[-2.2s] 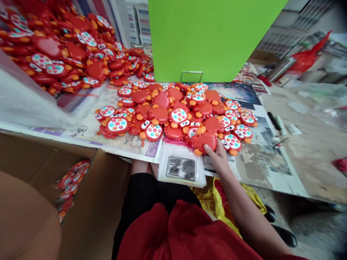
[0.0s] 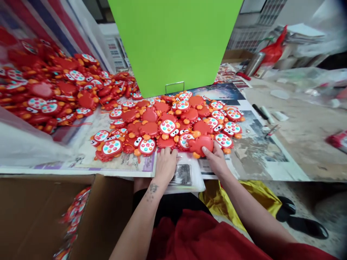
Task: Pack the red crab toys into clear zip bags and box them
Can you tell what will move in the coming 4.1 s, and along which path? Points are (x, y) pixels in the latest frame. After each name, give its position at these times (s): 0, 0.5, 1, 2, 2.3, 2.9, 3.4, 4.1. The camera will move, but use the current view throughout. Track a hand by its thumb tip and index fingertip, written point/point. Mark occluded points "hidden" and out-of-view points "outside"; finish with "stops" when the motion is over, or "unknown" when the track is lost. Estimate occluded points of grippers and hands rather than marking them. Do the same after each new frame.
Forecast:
red crab toy: (201, 146) (198, 153) (186, 147) (182, 162) (182, 175) (181, 179) (182, 179) (185, 173)
clear plastic bag: (183, 172) (184, 176) (184, 176) (181, 179) (181, 175) (181, 179) (182, 179) (184, 173)
left hand: (179, 158)/(176, 155) (181, 159)/(178, 144) (180, 161)/(181, 159) (180, 161)/(182, 162) (174, 155)/(169, 145) (173, 159)/(177, 153) (174, 160)/(180, 155) (174, 156)/(174, 154)
right hand: (204, 147)/(204, 140) (202, 156)/(201, 142) (188, 148)/(187, 137) (194, 153)/(190, 144) (193, 150)/(191, 142) (179, 156)/(172, 147) (179, 154)/(168, 147) (254, 151)/(251, 147)

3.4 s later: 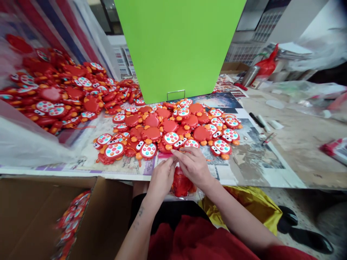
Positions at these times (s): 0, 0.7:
right hand: (180, 158)/(170, 151) (252, 157)/(248, 154)

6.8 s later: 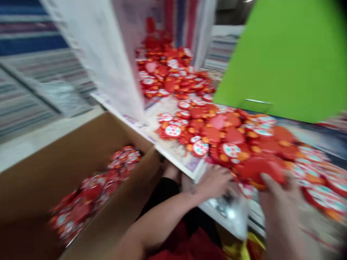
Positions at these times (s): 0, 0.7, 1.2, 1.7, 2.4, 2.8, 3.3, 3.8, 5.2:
red crab toy: hidden (245, 163) (245, 164) (236, 169) (238, 172) (231, 178) (231, 187) (228, 197) (228, 188)
clear plastic bag: (228, 204) (228, 199) (230, 201) (232, 201) (231, 199) (223, 195) (227, 193) (228, 194) (226, 189)
left hand: (234, 188)/(240, 184) (234, 185)/(238, 186) (239, 183)/(233, 183) (239, 180)/(233, 178) (237, 177)/(234, 177) (231, 177)/(232, 177) (233, 169)/(238, 174) (233, 176)/(230, 177) (226, 169)/(227, 165)

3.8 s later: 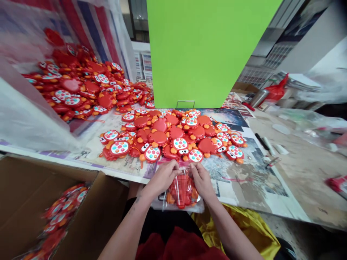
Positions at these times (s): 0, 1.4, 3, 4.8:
red crab toy: (182, 190) (182, 181) (181, 183) hidden
left hand: (179, 170)/(178, 172) (174, 166)/(177, 161) (174, 167)/(167, 171) (146, 168)/(150, 163)
right hand: (192, 164)/(189, 168) (197, 157)/(194, 155) unknown

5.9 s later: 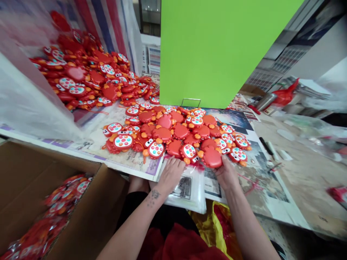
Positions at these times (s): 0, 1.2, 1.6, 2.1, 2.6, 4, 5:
red crab toy: (211, 157) (200, 157) (188, 160) (186, 166) (183, 177) (185, 183) (189, 183)
clear plastic bag: (184, 185) (185, 186) (185, 188) (183, 186) (182, 192) (184, 185) (186, 184)
right hand: (222, 155)/(217, 152) (207, 160)/(207, 147) (190, 155)/(187, 149) (201, 162)/(199, 158) (196, 168)/(195, 157) (205, 165)/(206, 153) (218, 162)/(217, 159)

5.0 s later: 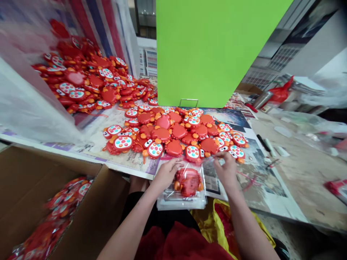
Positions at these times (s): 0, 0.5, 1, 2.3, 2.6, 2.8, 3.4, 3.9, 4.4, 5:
red crab toy: (188, 181) (186, 180) (185, 180) (124, 154) hidden hidden hidden hidden hidden hidden
clear plastic bag: (185, 182) (183, 181) (183, 181) (116, 156) hidden hidden hidden hidden hidden hidden
red crab toy: (192, 153) (192, 153) (192, 153) (192, 153) (192, 153) (192, 153) (191, 152) (200, 156) (184, 157) (183, 165)
left hand: (180, 165)/(184, 161) (176, 164)/(177, 164) (175, 163)/(177, 160) (126, 155)/(114, 146) unknown
right hand: (216, 160)/(215, 157) (213, 167)/(212, 168) (202, 169)/(200, 165) (194, 172)/(194, 172) (194, 172)/(194, 172) (196, 172)/(194, 172) (192, 158)/(189, 146) (201, 159)/(203, 150) (187, 155)/(186, 149) (194, 162)/(191, 157)

